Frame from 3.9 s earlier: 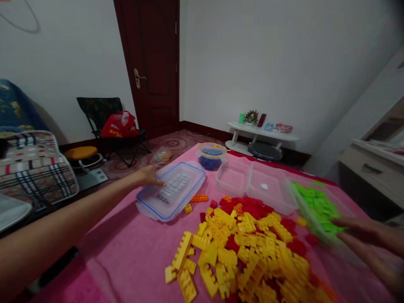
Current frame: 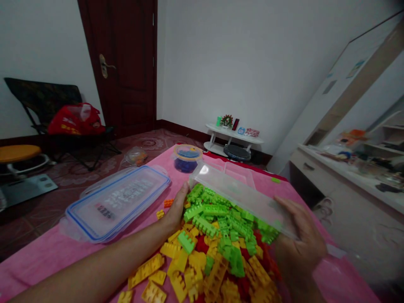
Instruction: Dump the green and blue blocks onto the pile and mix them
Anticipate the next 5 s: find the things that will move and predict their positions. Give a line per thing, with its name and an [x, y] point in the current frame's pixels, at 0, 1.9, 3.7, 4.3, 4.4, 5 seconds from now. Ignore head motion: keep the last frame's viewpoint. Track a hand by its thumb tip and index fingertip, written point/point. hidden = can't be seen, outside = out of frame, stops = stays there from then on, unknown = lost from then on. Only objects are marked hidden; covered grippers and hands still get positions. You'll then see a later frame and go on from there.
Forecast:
clear rectangular container: [243, 200] [284, 196] hidden [276, 191] stops
left hand: [189, 183]/[203, 181] [199, 190]/[208, 192] [198, 189]/[207, 193] [196, 188]/[207, 194] [194, 186]/[206, 193] [195, 181]/[200, 187]
right hand: [281, 221]/[276, 201] [304, 207]/[305, 208] unknown

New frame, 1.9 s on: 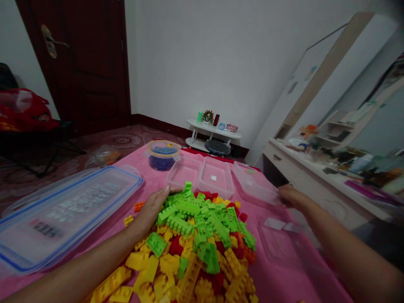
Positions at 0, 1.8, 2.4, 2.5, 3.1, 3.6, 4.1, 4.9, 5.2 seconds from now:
round yellow-rimmed lid: [164, 148] [164, 148] [164, 148] [164, 148] [164, 148] [162, 147] [164, 146] [117, 131] [74, 200]
left hand: [171, 188]/[183, 189] [171, 187]/[182, 190] [169, 186]/[183, 191] [166, 184]/[181, 191] [166, 179]/[174, 185] [153, 148]/[147, 142] [159, 147]/[149, 146] [95, 156]/[91, 158] [42, 228]/[57, 230]

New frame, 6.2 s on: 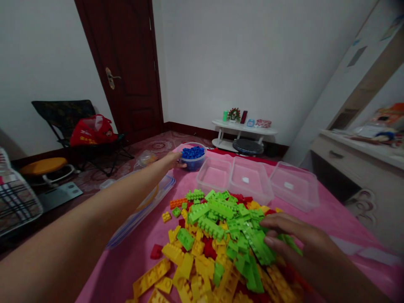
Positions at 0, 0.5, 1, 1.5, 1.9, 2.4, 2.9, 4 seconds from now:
round clear container: [207, 161] [236, 165] [290, 195] [275, 206] [269, 204] [276, 202] [259, 203] [272, 202]
bunch of blue blocks: [209, 162] [236, 165] [287, 195] [263, 208] [254, 214] [251, 220] [244, 226] [239, 228]
right hand: [269, 237]/[260, 228] [296, 212]/[291, 183] [329, 203]/[324, 180] [287, 220]/[302, 183] [281, 228]/[291, 183] [284, 229]/[292, 184] [279, 239]/[285, 188] [291, 235]/[296, 187]

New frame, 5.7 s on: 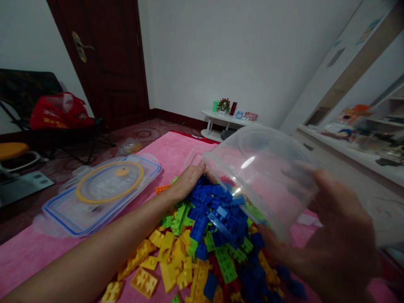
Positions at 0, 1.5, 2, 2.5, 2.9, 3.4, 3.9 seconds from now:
clear rectangular container: [281, 163] [281, 163] [281, 163] [281, 163] [275, 168] [273, 173] [275, 178]
round clear container: [260, 178] [173, 147] [175, 151] stops
right hand: [260, 220]/[305, 170] [334, 187]/[388, 156] unknown

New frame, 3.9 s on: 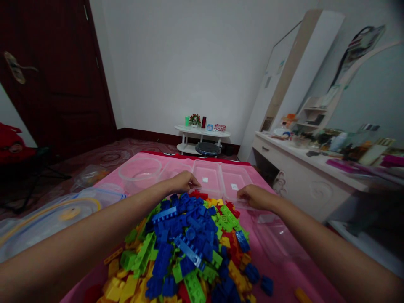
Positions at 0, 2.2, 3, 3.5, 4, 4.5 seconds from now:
bunch of blue blocks: [184, 231] [185, 236] [190, 235] [175, 241] [178, 237] [185, 230]
pile of toy blocks: [180, 248] [173, 270] [171, 268] [165, 268] [165, 264] [174, 254]
left hand: [191, 188]/[201, 189] [160, 267]/[178, 236] [182, 283]/[195, 224] outside/[125, 241] outside/[136, 245] [164, 270]/[174, 216]
right hand: [251, 203]/[244, 204] [228, 246]/[226, 222] [195, 252]/[194, 216] outside/[227, 251] unknown

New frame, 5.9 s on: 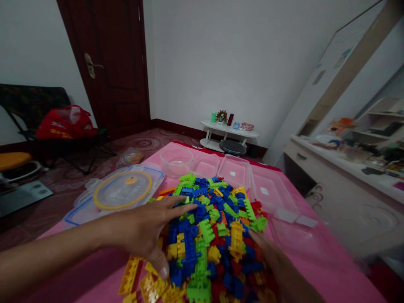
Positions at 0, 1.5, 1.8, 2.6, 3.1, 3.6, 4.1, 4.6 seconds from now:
pile of toy blocks: [205, 236] [205, 222] [206, 214] [213, 210] [210, 226] [206, 220] [204, 228] [207, 218]
left hand: [167, 271]/[195, 205] [168, 274]/[195, 216] [197, 213]/[203, 189] [181, 210]/[190, 199] [178, 266]/[190, 218] [186, 240]/[192, 214] [190, 194]/[195, 183] [202, 185]/[187, 181]

